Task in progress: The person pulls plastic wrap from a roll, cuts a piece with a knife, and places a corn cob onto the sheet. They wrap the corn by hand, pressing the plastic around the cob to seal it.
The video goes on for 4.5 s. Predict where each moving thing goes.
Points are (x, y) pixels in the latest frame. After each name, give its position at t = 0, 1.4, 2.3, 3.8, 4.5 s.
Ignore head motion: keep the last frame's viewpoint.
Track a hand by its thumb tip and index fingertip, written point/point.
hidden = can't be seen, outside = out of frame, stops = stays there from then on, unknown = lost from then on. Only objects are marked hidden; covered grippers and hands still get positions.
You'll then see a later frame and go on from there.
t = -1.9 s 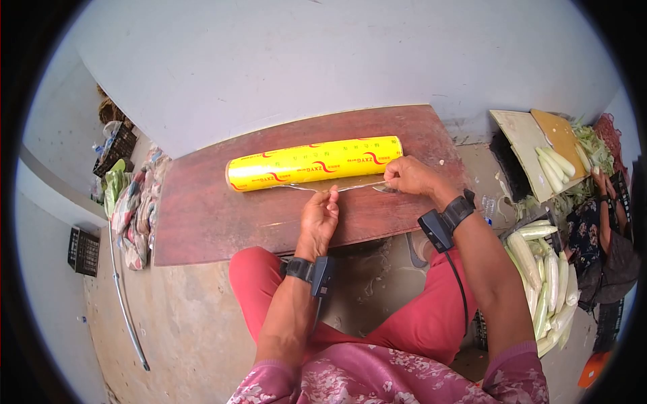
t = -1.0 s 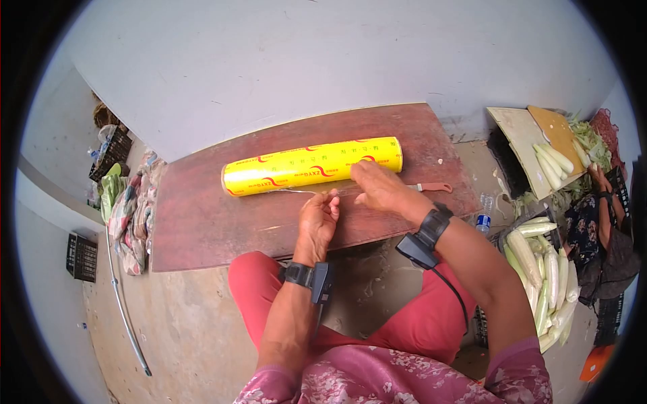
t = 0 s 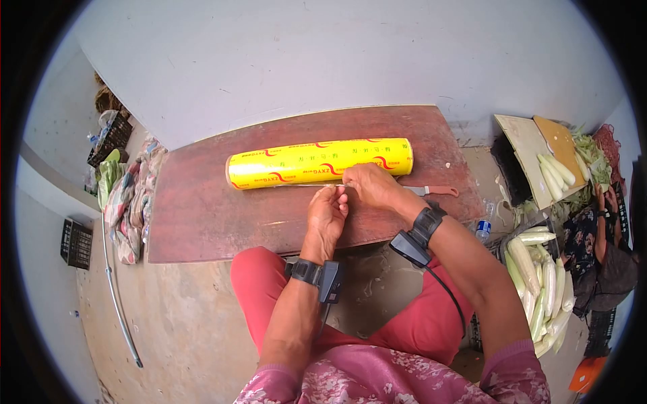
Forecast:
left hand: (333, 186)/(334, 186) (344, 188)/(347, 191) (338, 213)/(340, 214) (343, 226)/(348, 229) (313, 202)/(331, 216)
right hand: (354, 183)/(350, 182) (350, 184)/(351, 184) (357, 203)/(351, 211) (352, 211)/(351, 214) (350, 220)/(350, 218)

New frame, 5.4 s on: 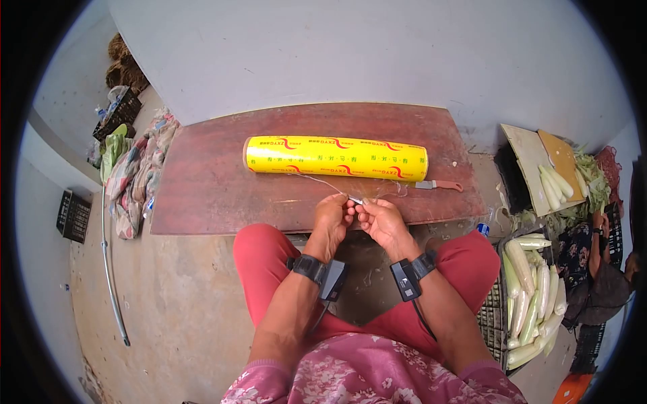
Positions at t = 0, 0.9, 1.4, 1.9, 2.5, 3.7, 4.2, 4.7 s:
left hand: (345, 193)/(347, 195) (345, 200)/(347, 203) (343, 195)/(346, 196) (320, 180)/(323, 179) (320, 188)/(324, 185) (300, 174)/(318, 181) (324, 188)/(331, 192) (356, 202)/(362, 206)
right hand: (365, 200)/(363, 201) (365, 197)/(362, 201) (366, 195)/(364, 198) (370, 194)/(369, 197) (373, 187)/(373, 189) (375, 191)/(373, 189) (372, 205)/(370, 206) (366, 212)/(364, 216)

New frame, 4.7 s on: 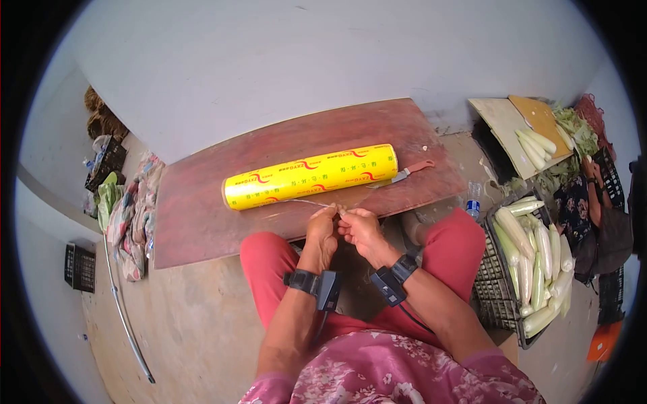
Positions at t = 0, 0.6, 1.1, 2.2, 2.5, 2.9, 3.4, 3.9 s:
yellow roll of plastic wrap: (310, 176) (311, 169) (310, 163) (313, 164) (318, 148) (315, 151) (305, 144) (305, 141)
left hand: (332, 204)/(338, 207) (331, 195)/(335, 196) (332, 191)/(334, 191) (324, 167)/(325, 166) (316, 144)/(313, 143) (315, 146)/(311, 143) (313, 148)/(309, 145) (300, 111)/(297, 112)
right hand: (342, 211)/(341, 215) (374, 183)/(370, 187) (388, 177)/(389, 175) (385, 164)/(386, 165) (382, 137)/(378, 136) (366, 167)/(368, 169) (373, 131)/(368, 132) (370, 116)/(364, 119)

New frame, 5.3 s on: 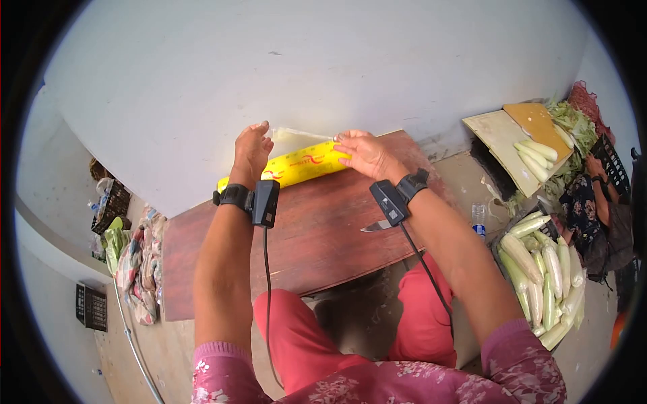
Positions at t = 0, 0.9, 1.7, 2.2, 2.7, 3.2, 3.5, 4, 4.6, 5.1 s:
yellow roll of plastic wrap: (288, 168) (287, 190) (286, 194) (284, 200) (286, 208) (288, 215) stops
left hand: (266, 122)/(263, 125) (284, 221)/(284, 225) (306, 262)/(302, 265) (314, 264)/(312, 260) (313, 270)/(313, 267) (317, 265)/(317, 260) (315, 264)/(318, 260) (314, 273)/(318, 269) (324, 262)/(322, 261) (322, 271)/(319, 271)
right hand: (337, 137)/(336, 137) (346, 198)/(344, 195) (346, 214)/(349, 214) (348, 219)/(350, 219) (363, 227)/(363, 228) (375, 236)/(373, 237) (376, 238)/(376, 240) (375, 241)/(379, 244) stops

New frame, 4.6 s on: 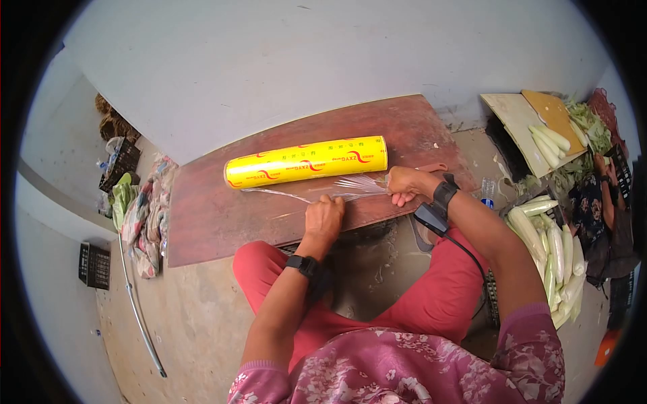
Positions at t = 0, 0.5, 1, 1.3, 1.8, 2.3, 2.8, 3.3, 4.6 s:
left hand: (335, 206)/(334, 205) (332, 215)/(330, 215) (327, 219)/(327, 216) (329, 222)/(329, 220) (327, 225)/(328, 221) (327, 226)/(326, 222) (333, 219)/(332, 214) (327, 221)/(329, 215) (347, 210)/(341, 198)

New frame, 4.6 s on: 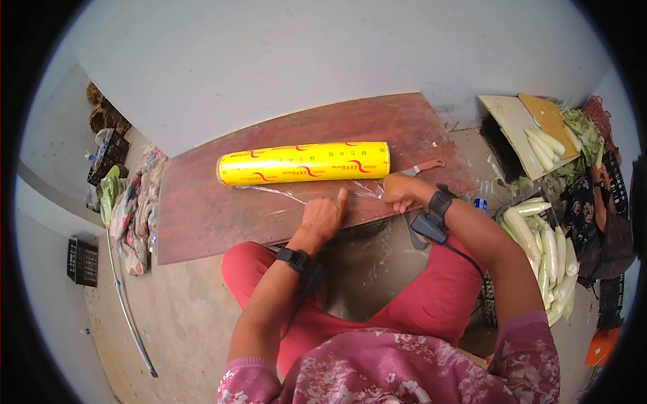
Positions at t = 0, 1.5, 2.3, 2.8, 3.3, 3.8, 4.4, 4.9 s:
yellow roll of plastic wrap: (303, 163) (305, 142) (302, 136) (300, 137) (300, 142) (300, 144) (301, 148) (302, 151)
left hand: (346, 207)/(339, 194) (362, 210)/(377, 200) (363, 213)/(375, 200) (361, 212)/(376, 199) (359, 212)/(375, 198) stops
right hand: (390, 199)/(391, 206) (381, 131)/(383, 124) (373, 133)/(373, 128) (373, 123)/(377, 113) (374, 133)/(376, 129) (374, 140)/(376, 134) (373, 147)/(378, 143) (419, 167)/(415, 156)

